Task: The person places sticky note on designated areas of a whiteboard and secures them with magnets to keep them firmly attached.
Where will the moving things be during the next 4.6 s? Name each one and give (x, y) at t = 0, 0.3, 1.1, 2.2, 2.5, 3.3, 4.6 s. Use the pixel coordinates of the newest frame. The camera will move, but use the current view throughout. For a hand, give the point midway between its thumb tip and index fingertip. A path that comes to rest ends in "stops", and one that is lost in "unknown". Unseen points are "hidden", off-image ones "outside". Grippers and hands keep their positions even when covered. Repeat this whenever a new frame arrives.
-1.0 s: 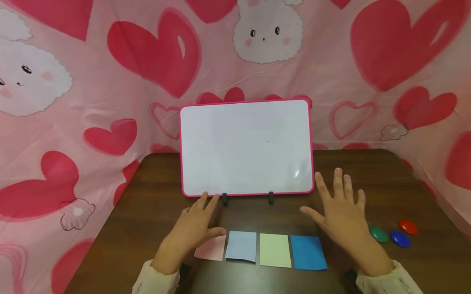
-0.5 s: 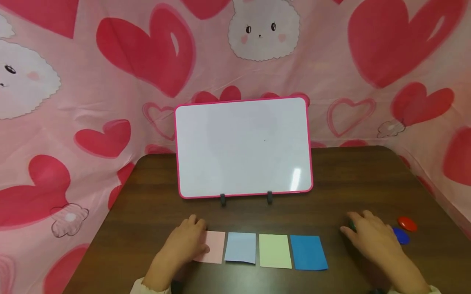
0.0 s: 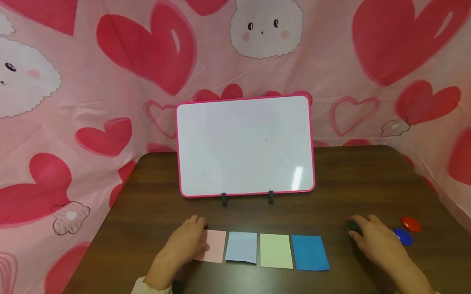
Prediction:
pink sticky note: (212, 246) (212, 246) (211, 245) (195, 181) (194, 169) (192, 157) (192, 156)
green round magnet: (354, 226) (355, 224) (350, 224) (346, 226) stops
left hand: (205, 240) (207, 239) (202, 233) (181, 171) (180, 158) (177, 147) (176, 144)

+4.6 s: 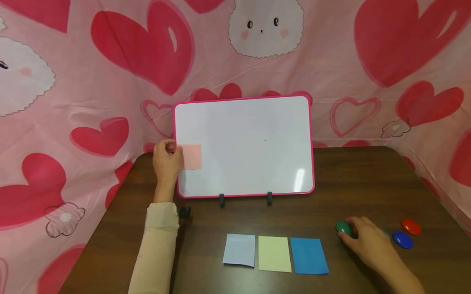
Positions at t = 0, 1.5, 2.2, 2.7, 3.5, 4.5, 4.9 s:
green round magnet: (344, 229) (341, 226) (301, 202) (267, 185) (232, 170) (201, 155) (197, 152)
right hand: (346, 230) (343, 228) (302, 204) (267, 189) (232, 174) (199, 158) (196, 154)

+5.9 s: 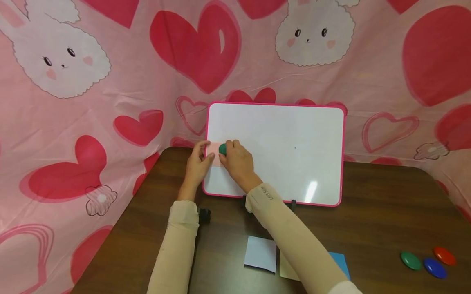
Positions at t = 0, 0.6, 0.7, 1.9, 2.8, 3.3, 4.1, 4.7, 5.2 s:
pink sticky note: (217, 154) (217, 155) (218, 155) (237, 153) stops
light blue sticky note: (261, 254) (261, 254) (261, 254) (261, 254) (261, 254) (259, 256) (254, 214) (248, 176) (245, 161)
left hand: (210, 148) (211, 148) (211, 148) (244, 192) (256, 244) (256, 240) (249, 201) (240, 162) (233, 151)
right hand: (223, 151) (225, 151) (226, 151) (333, 192) (405, 239) (411, 250) stops

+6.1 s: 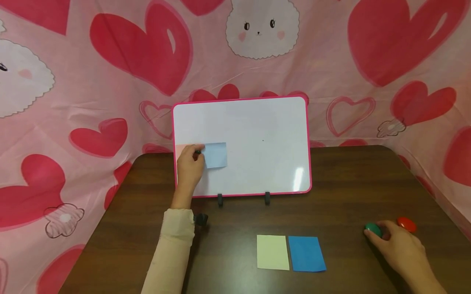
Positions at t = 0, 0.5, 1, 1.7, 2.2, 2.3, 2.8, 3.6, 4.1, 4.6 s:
green round magnet: (373, 229) (373, 230) (374, 230) (373, 229) (373, 231) (373, 231) (370, 228) (327, 200) (303, 187) (286, 177)
left hand: (201, 150) (203, 149) (202, 150) (204, 150) (214, 154) (217, 155) (221, 156) (221, 153) (217, 155) (216, 156)
right hand: (375, 228) (375, 228) (375, 228) (375, 229) (375, 228) (375, 229) (373, 226) (327, 203) (303, 190) (285, 181)

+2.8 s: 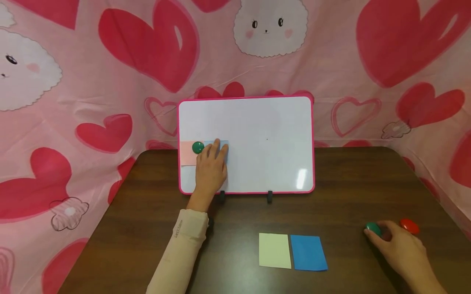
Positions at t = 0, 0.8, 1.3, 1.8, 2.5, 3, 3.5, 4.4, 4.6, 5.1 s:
green round magnet: (373, 229) (331, 200) (308, 186) (291, 176) (267, 165) (253, 160) (242, 155) (227, 147) stops
right hand: (376, 227) (331, 203) (308, 190) (290, 180) (265, 168) (252, 162) (240, 157) (226, 148) stops

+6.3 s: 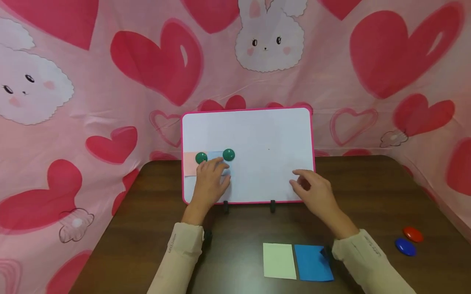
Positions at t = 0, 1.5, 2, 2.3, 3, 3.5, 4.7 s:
pale yellow-green sticky note: (279, 261) (279, 261) (278, 263) (276, 260) (274, 259) (270, 254) (256, 215)
left hand: (229, 173) (271, 253) (269, 253) (269, 249) (265, 245) (264, 238) (247, 204)
right hand: (293, 180) (413, 250) stops

